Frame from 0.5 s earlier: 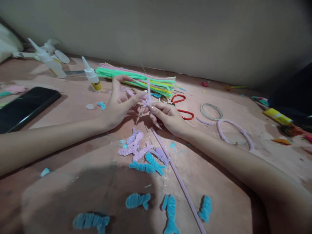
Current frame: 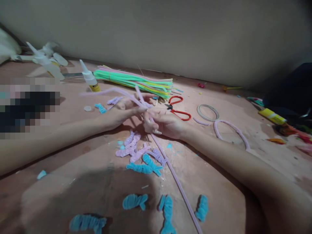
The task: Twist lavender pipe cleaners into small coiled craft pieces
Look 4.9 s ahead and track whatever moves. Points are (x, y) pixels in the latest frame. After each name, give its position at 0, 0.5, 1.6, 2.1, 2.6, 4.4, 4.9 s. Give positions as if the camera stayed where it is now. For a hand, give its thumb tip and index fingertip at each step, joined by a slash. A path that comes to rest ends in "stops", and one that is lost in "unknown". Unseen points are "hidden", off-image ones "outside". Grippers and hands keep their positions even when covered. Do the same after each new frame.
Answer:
lavender pipe cleaner: (142, 105) (141, 100) (144, 100) (146, 97) (145, 95) (149, 95) (149, 95)
right hand: (143, 109)/(149, 119) (141, 108)/(142, 117) (144, 107)/(143, 113) (146, 104)/(146, 110) (145, 104)/(142, 109) (147, 104)/(148, 108) (147, 103)/(147, 107)

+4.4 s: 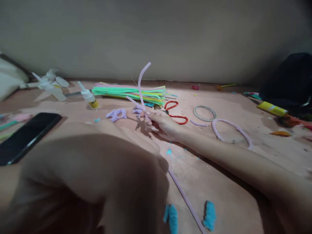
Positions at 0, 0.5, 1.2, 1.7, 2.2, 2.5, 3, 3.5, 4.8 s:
lavender pipe cleaner: (143, 106) (144, 106) (142, 107) (138, 114) (148, 102) (148, 104) (145, 107) stops
right hand: (143, 114)/(144, 118) (143, 114)/(143, 117) (143, 113)/(145, 119) (140, 120)/(143, 124) unknown

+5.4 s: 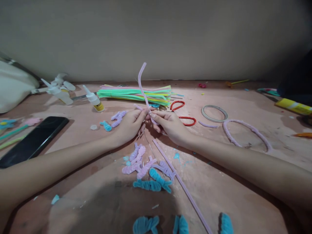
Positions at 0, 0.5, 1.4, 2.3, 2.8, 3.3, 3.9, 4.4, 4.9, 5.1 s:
left hand: (152, 108)/(152, 122) (139, 99)/(161, 110) (156, 105)/(162, 119) (154, 106)/(152, 121) (155, 107)/(150, 122) (157, 109)/(150, 124) (155, 106)/(152, 127) (159, 109)/(154, 121) (147, 97)/(151, 111) (147, 97)/(146, 110)
right hand: (149, 113)/(150, 123) (149, 111)/(143, 117) (145, 116)/(148, 126) (148, 115)/(149, 123) (149, 117)/(150, 125) (151, 120)/(147, 125) (150, 122)/(148, 126) (144, 122)/(148, 125) (150, 108)/(146, 117) (150, 108)/(149, 120)

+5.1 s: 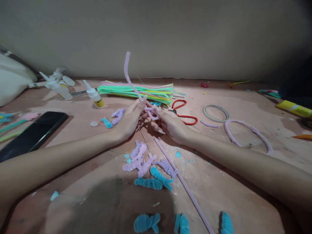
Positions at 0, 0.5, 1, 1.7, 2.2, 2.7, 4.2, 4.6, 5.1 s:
lavender pipe cleaner: (146, 107) (147, 107) (147, 109) (155, 107) (160, 103) (155, 107) (159, 105) (157, 106) (154, 108)
left hand: (150, 94)/(148, 108) (157, 103)/(149, 115) (158, 107)/(153, 117) (157, 114)/(154, 123) (159, 115)/(157, 113) (154, 119)/(152, 120) (152, 118)/(152, 113) (158, 118)/(153, 119) (156, 118)/(150, 117)
right hand: (152, 106)/(151, 118) (152, 105)/(153, 121) (149, 115)/(157, 121) (153, 105)/(157, 117) (159, 103)/(161, 113) (155, 106)/(156, 116) (157, 105)/(156, 111) (157, 108)/(156, 113) (155, 110)/(158, 115)

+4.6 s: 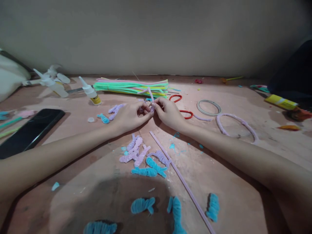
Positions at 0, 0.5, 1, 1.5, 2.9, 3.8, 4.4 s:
lavender pipe cleaner: (153, 101) (150, 103) (150, 108) (149, 103) (147, 105) (149, 114) (151, 112)
left hand: (153, 113)/(149, 114) (152, 113)/(146, 113) (149, 110)/(149, 110) (146, 104)/(143, 105) (138, 95)/(132, 95) (148, 112)/(146, 116) (151, 110)/(146, 117)
right hand: (152, 104)/(152, 108) (151, 105)/(153, 110) (149, 109)/(151, 113) (147, 100)/(149, 111) (145, 109)/(146, 114) (147, 116)/(149, 124) (147, 115)/(150, 123)

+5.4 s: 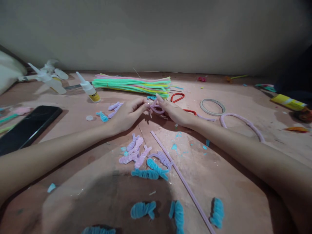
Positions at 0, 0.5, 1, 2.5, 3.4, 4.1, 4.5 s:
lavender pipe cleaner: (153, 107) (150, 109) (149, 109) (148, 105) (147, 102) (152, 99) (146, 103)
right hand: (154, 93)/(152, 113) (147, 104)/(153, 115) (149, 100)/(157, 113) (150, 103)/(157, 112) (149, 98)/(152, 113) (149, 98)/(154, 111) (147, 102)/(146, 113)

